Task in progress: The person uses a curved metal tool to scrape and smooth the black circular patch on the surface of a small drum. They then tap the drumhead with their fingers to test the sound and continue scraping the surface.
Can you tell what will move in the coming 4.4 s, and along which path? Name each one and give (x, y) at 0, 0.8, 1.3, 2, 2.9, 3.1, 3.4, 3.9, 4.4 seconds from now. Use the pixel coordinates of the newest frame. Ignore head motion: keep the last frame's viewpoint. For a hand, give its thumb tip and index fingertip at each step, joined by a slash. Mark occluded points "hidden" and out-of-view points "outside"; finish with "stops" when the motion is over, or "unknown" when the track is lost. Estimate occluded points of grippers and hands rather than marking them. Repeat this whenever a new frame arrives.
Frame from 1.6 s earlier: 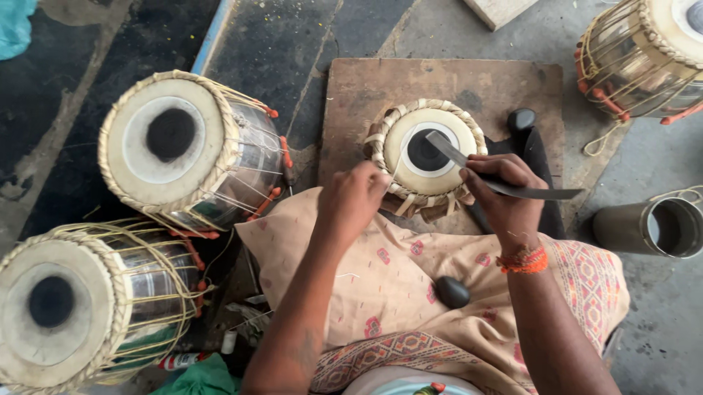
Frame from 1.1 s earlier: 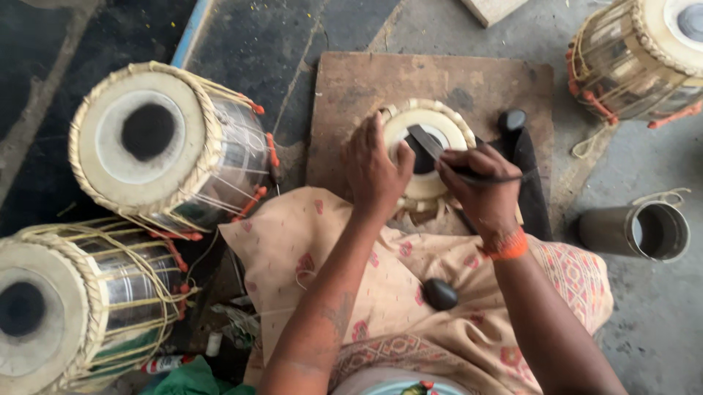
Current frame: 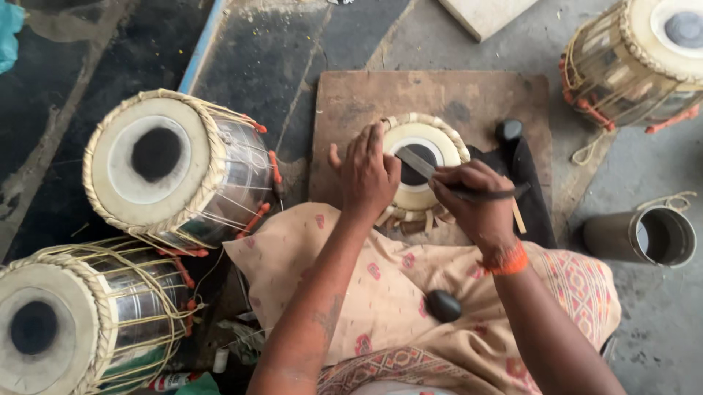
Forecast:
curved metal scraper blade: (454, 188) (456, 182) (441, 174) (463, 183) stops
small wooden tabla drum: (416, 167) (414, 168) (410, 165) (380, 158) (406, 159) (408, 159) stops
long dark metal file: hidden hidden hidden (610, 375) (554, 293) (430, 205) (404, 196) (399, 193) (398, 198)
left hand: (388, 154)/(378, 122) (385, 157)/(376, 122) (383, 155)/(373, 122) (357, 161)/(350, 125) (372, 166)/(367, 157) (367, 155)/(362, 144) (367, 165)/(370, 154) (371, 159)/(369, 154) (372, 159)/(370, 152)
right hand: (430, 182)/(436, 172) (429, 180)/(433, 170) (423, 176)/(430, 168) (642, 354)/(656, 353) (546, 283)/(556, 261) (428, 223)/(437, 179) (400, 198)/(405, 154) (395, 193)/(396, 155) (393, 195)/(392, 158)

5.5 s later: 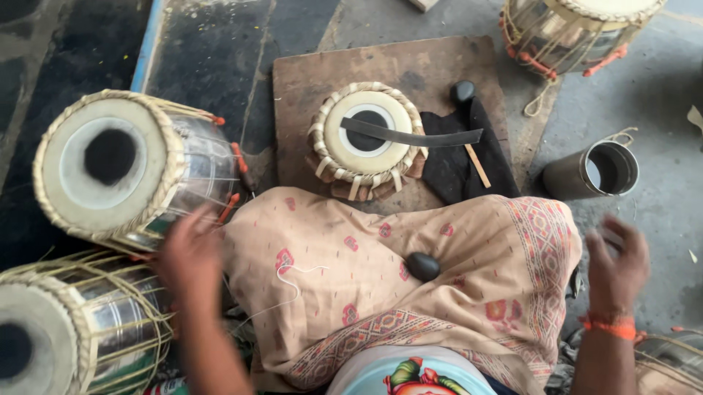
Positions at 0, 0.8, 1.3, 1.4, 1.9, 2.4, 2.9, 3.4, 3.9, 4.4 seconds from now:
curved metal scraper blade: (412, 138) (403, 148) (394, 133) (397, 134) (393, 135) outside (621, 243) (535, 117) (510, 124) (509, 140)
small wooden tabla drum: (367, 135) (372, 142) (371, 143) (371, 143) (372, 142) (360, 163) (360, 159) (359, 167) (353, 176) (352, 185)
flat wooden stick: (477, 165) (477, 165) (477, 165) (477, 165) (477, 165) (477, 165) (477, 165) (477, 165) (477, 146) hidden
left hand: (209, 236)/(206, 210) (342, 99)/(348, 88) (340, 101)/(346, 89) (340, 102)/(345, 88) (334, 106)/(340, 92) (337, 201)/(308, 180) (353, 214)/(312, 184) (351, 229)/(314, 194) (337, 234)/(313, 209) (360, 233)/(318, 184)
right hand: (589, 233)/(605, 222) (384, 151)/(385, 137) (383, 149)/(381, 133) (382, 150)/(381, 133) (379, 151)/(377, 134) (616, 240)/(628, 243) (573, 255)/(584, 251) (519, 150)/(515, 150) (480, 166)/(481, 160) (593, 250)/(598, 243)

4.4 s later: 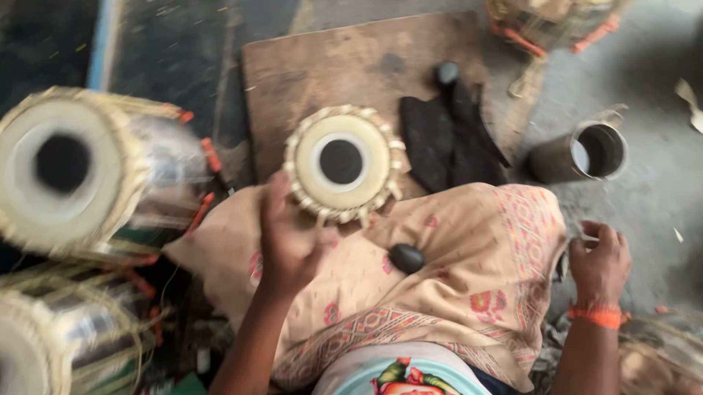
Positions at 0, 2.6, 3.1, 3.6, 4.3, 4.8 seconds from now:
smooth oval black stone: (405, 258) hidden hidden (346, 288) (207, 329) (163, 355)
left hand: (336, 234)/(289, 184) (367, 223)/(341, 198) (370, 236)/(362, 225) (344, 263)/(311, 224) (218, 318)/(210, 314) (164, 338)/(164, 325)

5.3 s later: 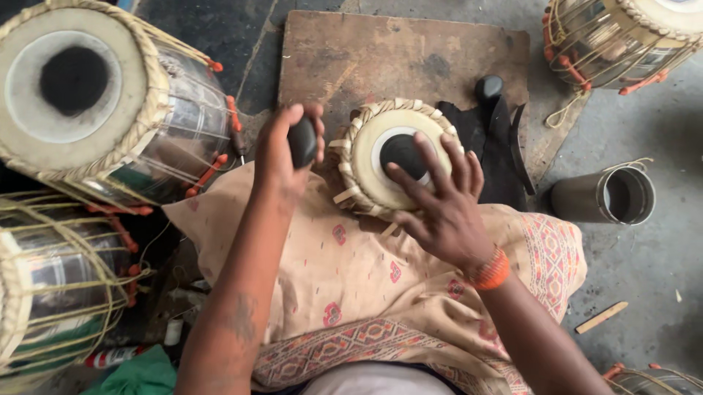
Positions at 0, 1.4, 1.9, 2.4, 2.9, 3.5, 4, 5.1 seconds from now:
small wooden tabla drum: (400, 159) (400, 159) (400, 159) (400, 159) (400, 159) (406, 165) (399, 163) (378, 142)
left hand: (295, 111)/(312, 115) (314, 113)/(317, 121) (316, 113)/(318, 121) (317, 114)/(320, 120) (307, 117)/(316, 123) (414, 132)/(424, 118) (434, 126)/(445, 115) (426, 110)/(443, 102)
right hand: (396, 217)/(402, 162) (405, 239)/(420, 181) (408, 227)/(424, 163) (424, 218)/(434, 160) (410, 222)/(425, 168) (414, 220)/(446, 157) (399, 231)/(466, 156) (385, 201)/(433, 129)

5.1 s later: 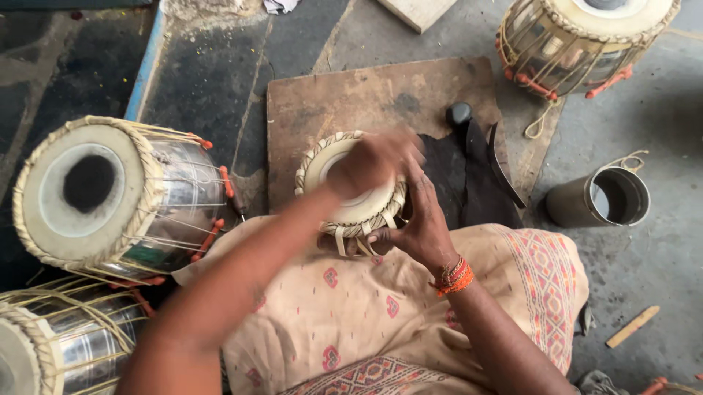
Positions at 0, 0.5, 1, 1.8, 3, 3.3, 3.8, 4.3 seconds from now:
small wooden tabla drum: (351, 187) (354, 188) (361, 193) (363, 193) (386, 190) (385, 194) (386, 200) (378, 201)
left hand: (392, 150)/(405, 141) (411, 159)/(421, 149) (385, 176)/(392, 165) (434, 162)/(441, 149) (338, 180)/(337, 159) (332, 187)/(335, 163) (335, 189)/(335, 168) (338, 199)/(328, 172)
right hand: (367, 241)/(403, 165) (370, 240)/(409, 159) (379, 247)/(421, 159) (383, 247)/(416, 170) (395, 146)/(392, 149) (363, 205)/(366, 196) (343, 163)/(342, 149) (368, 160)/(366, 136)

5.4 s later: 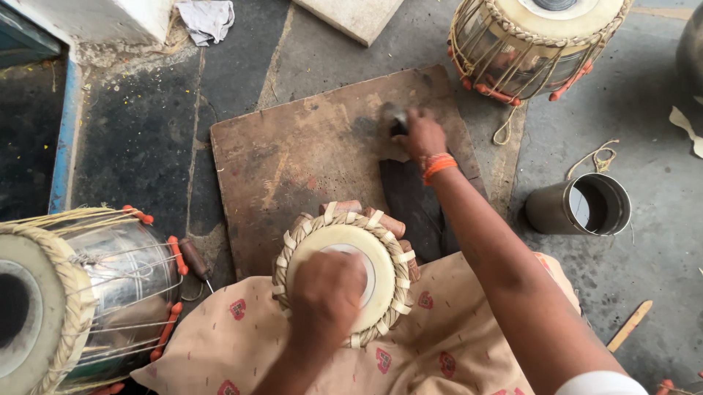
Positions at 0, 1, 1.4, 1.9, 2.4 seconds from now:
chunky black stone: (395, 121) (373, 127) stops
black cloth: (417, 203) (427, 204) (424, 194) (452, 199) (452, 199)
left hand: (362, 264)/(360, 258) (342, 246)/(339, 248) (353, 248)/(347, 245) (341, 232)/(337, 230) (353, 234)/(350, 233)
right hand: (391, 139)/(404, 110) (438, 164)/(450, 149) (424, 210)/(448, 174) (520, 128)/(528, 115) (576, 182)/(572, 179)

